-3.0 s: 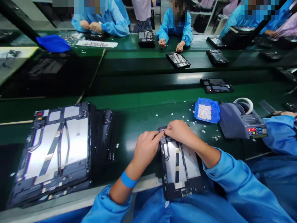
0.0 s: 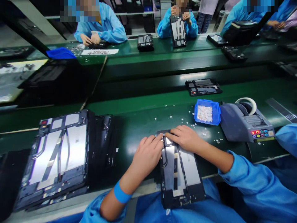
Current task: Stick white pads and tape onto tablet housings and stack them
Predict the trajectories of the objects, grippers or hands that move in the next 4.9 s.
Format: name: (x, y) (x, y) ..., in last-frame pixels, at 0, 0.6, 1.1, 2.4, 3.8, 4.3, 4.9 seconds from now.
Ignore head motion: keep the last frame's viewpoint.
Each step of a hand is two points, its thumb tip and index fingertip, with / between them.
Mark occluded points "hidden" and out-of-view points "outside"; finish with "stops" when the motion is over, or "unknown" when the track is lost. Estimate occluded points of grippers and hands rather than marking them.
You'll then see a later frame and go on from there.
black tablet housing with silver panel: (180, 169) (181, 169) (182, 169) (182, 169) (36, 168) (48, 151) (52, 142)
black tablet housing with silver panel: hidden hidden hidden hidden (179, 180) (179, 180) (178, 166)
left hand: (159, 147)/(163, 147) (159, 148)/(162, 150) (164, 136)/(164, 140) (162, 135)/(159, 131) (112, 176)/(127, 169) unknown
right hand: (172, 138)/(166, 135) (173, 139)/(166, 135) (172, 138)/(167, 135) (172, 137)/(166, 135) (78, 141)/(77, 135) (57, 155)/(102, 132) (181, 133)/(178, 126)

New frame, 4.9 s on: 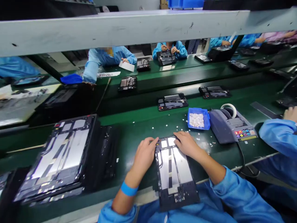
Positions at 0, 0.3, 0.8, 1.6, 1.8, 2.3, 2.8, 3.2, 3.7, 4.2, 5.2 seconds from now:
left hand: (153, 148)/(158, 142) (154, 145)/(157, 146) (155, 147)/(157, 144) (156, 149)/(159, 149) (155, 147)/(155, 149) (157, 149)/(154, 150) (157, 150)/(156, 152) (152, 149)/(153, 149) (152, 147)/(156, 144) (153, 150)/(158, 146) (162, 140)/(157, 142)
right hand: (176, 140)/(174, 134) (170, 138)/(165, 134) (159, 145)/(159, 146) (162, 145)/(161, 148) (191, 126)/(191, 129) (158, 149)/(158, 151) (169, 142)/(167, 144) (172, 137)/(171, 139) (161, 142)/(163, 145) (163, 145)/(160, 144) (246, 140)/(243, 144)

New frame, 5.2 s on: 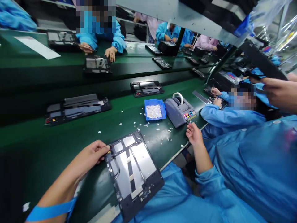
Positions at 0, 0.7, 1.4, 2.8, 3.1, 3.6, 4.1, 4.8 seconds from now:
black tablet housing with silver panel: (133, 173) (134, 178) (137, 175) (138, 172) stops
small piece of tape: (189, 123) (138, 148) (110, 150) hidden hidden hidden hidden hidden
left hand: (114, 146)/(106, 151) (138, 149)/(137, 147) (108, 164)/(113, 163) (111, 149)/(112, 151) stops
right hand: (191, 121)/(190, 124) (137, 149)/(137, 153) (121, 149)/(113, 149) (122, 146)/(116, 148) stops

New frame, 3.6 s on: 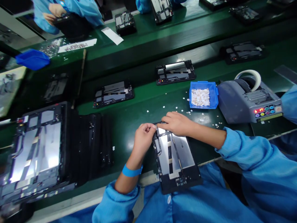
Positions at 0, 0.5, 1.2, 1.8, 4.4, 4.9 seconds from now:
black tablet housing with silver panel: (176, 157) (176, 156) (177, 156) (177, 156) (5, 162) (5, 162)
black tablet housing with silver panel: (114, 94) (114, 94) (114, 94) (114, 94) (92, 104) (110, 92)
black tablet housing with silver panel: (175, 72) (175, 72) (175, 72) (175, 72) (175, 72) (147, 82)
left hand: (155, 126)/(155, 129) (154, 126)/(155, 128) (154, 126)/(155, 129) (155, 126)/(155, 129) (119, 157)/(123, 149) (118, 158)/(122, 149)
right hand: (164, 127)/(159, 126) (164, 127)/(159, 127) (164, 127)/(159, 126) (164, 127)/(159, 127) (98, 95)/(104, 96) unknown

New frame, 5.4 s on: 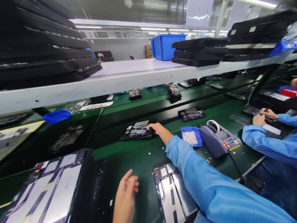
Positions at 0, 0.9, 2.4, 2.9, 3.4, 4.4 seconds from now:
black tablet housing with silver panel: (138, 129) (179, 199) (180, 201) stops
left hand: (131, 174)/(130, 172) (158, 188)/(154, 173) (160, 178)/(160, 178) (160, 179)/(162, 179) (157, 174)/(157, 175) (159, 175)/(159, 177)
right hand: (148, 120)/(149, 121) (197, 200)/(190, 184) (162, 176)/(159, 175) (165, 174)/(165, 178) (169, 168)/(168, 171) (168, 171)/(167, 173)

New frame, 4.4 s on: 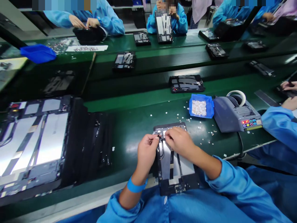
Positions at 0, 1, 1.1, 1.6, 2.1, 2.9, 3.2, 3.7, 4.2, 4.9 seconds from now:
black tablet housing with silver panel: (176, 160) (174, 160) (173, 161) (172, 159) (173, 158) (174, 159) (175, 159) (174, 155) (174, 142) (186, 162)
left hand: (158, 137)/(158, 138) (151, 137)/(153, 136) (150, 137)/(152, 135) (154, 139)/(157, 133) (154, 140)/(158, 135) (156, 130)/(157, 129) (157, 130)/(156, 129) (157, 132)/(155, 129) (157, 134)/(160, 131) (156, 105)/(153, 110)
right hand: (168, 135)/(167, 137) (162, 129)/(166, 136) (164, 129)/(166, 135) (163, 128)/(165, 132) (162, 129)/(163, 131) (166, 137)/(159, 134) (167, 138)/(159, 136) (189, 133)/(181, 130) unknown

